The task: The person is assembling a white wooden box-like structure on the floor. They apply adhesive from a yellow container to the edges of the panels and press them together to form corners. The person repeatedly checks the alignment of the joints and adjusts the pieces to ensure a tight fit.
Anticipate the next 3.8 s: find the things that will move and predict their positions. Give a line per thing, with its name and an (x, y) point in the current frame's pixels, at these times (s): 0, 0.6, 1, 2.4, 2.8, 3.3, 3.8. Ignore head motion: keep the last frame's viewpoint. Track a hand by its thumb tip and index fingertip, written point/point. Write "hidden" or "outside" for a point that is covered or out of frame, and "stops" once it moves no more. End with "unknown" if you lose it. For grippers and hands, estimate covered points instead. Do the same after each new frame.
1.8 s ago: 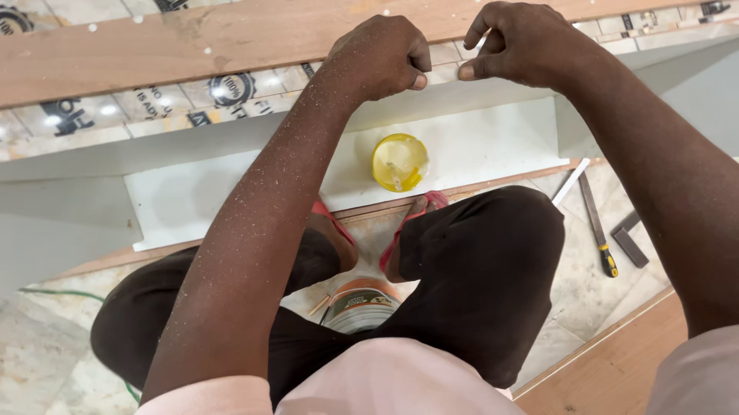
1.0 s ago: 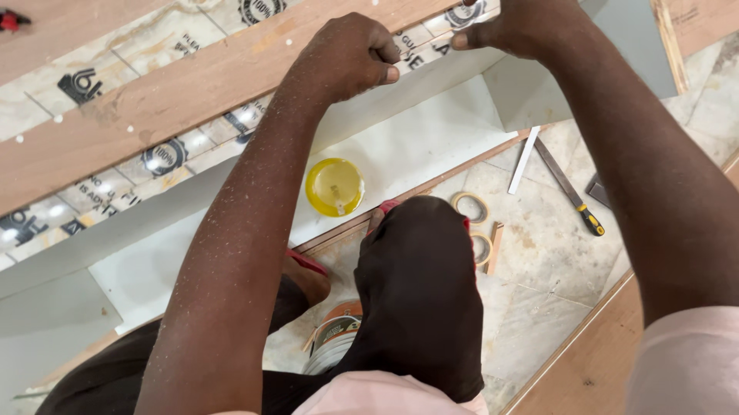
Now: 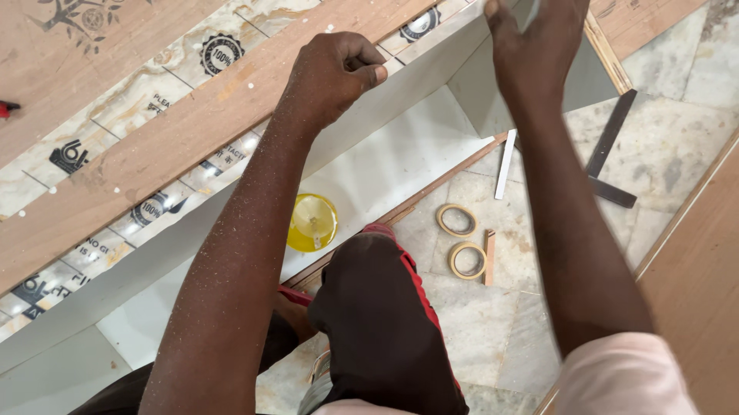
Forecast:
long marble-patterned laminate edge strip: (187, 209) (196, 203) (203, 194) (232, 169) (225, 173) stops
left hand: (384, 74)/(377, 70) (451, 29)/(438, 30) outside outside outside outside outside

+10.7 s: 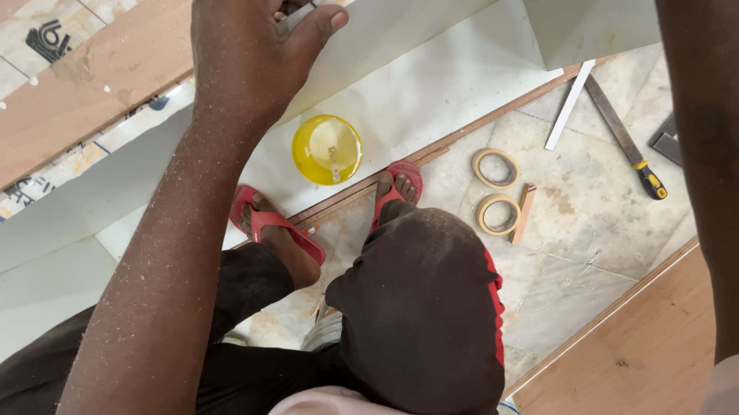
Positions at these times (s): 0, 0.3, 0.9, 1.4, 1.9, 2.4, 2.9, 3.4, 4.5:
long marble-patterned laminate edge strip: (150, 118) (160, 113) (176, 107) (187, 102) (198, 96) (195, 120) (167, 99) (159, 103) (223, 98)

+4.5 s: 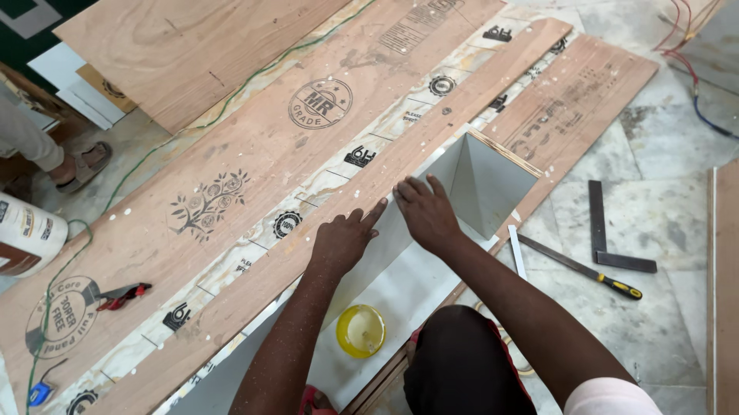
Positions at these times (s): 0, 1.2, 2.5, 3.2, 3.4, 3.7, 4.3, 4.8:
left hand: (377, 235)/(385, 200) (368, 255)/(373, 224) (357, 256)/(348, 226) (335, 263)/(330, 245) (337, 263)/(334, 246) (336, 263)/(334, 245) stops
right hand: (409, 206)/(399, 189) (398, 236)/(384, 221) (426, 208)/(408, 186) (441, 178)/(444, 160) (423, 190)/(432, 168) (414, 209)/(420, 181) (396, 222)/(403, 201) (379, 240)/(389, 211)

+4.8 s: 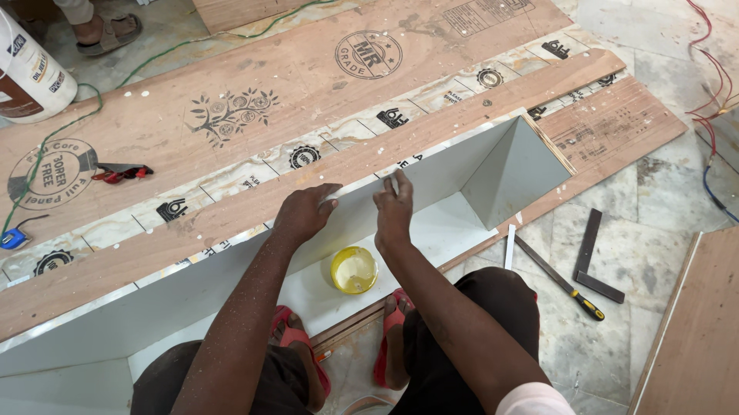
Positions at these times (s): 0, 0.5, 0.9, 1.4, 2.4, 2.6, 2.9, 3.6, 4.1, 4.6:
long marble-patterned laminate edge strip: (269, 225) (266, 228) (250, 228) (264, 221) (264, 222) (265, 223) (264, 222) (263, 225) (270, 221) (266, 219)
left hand: (337, 204)/(339, 187) (317, 186)/(316, 176) (302, 195)/(289, 199) (293, 230)/(286, 204) (290, 221)/(285, 210) (289, 220)/(284, 210) (288, 218)/(284, 212) (320, 212)/(311, 196) (351, 194)/(330, 186) (292, 227)/(283, 206)
right hand: (383, 194)/(400, 172) (382, 177)/(386, 187) (352, 194)/(348, 181) (301, 211)/(316, 193) (339, 195)/(352, 181) (343, 190)/(355, 184) (333, 202)/(352, 183) (352, 183)/(352, 180) (356, 179)/(354, 175) (314, 211)/(314, 194)

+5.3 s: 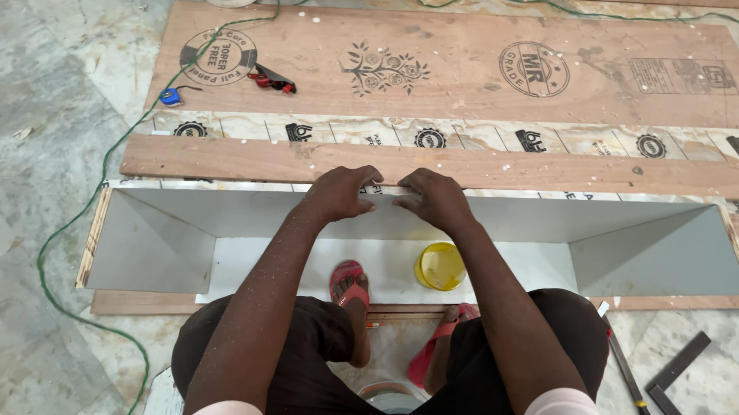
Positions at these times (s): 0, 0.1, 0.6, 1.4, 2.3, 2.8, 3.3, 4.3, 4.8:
long marble-patterned laminate edge strip: (393, 190) (391, 190) (389, 192) (375, 194) (384, 191) (388, 199) (381, 200) (374, 202) (395, 202)
left hand: (372, 211)/(374, 181) (372, 211)/(374, 180) (373, 209)/(372, 184) (334, 218)/(331, 192) (365, 202)/(356, 191) (393, 201)/(386, 197) (345, 204)/(343, 198) (340, 203)/(341, 195) (339, 202)/(338, 197)
right hand: (397, 203)/(404, 187) (388, 205)/(396, 188) (422, 201)/(427, 188) (379, 200)/(381, 191) (444, 198)/(450, 185) (462, 201)/(465, 200) (397, 203)/(402, 201) (361, 204)/(364, 198) (423, 203)/(419, 197)

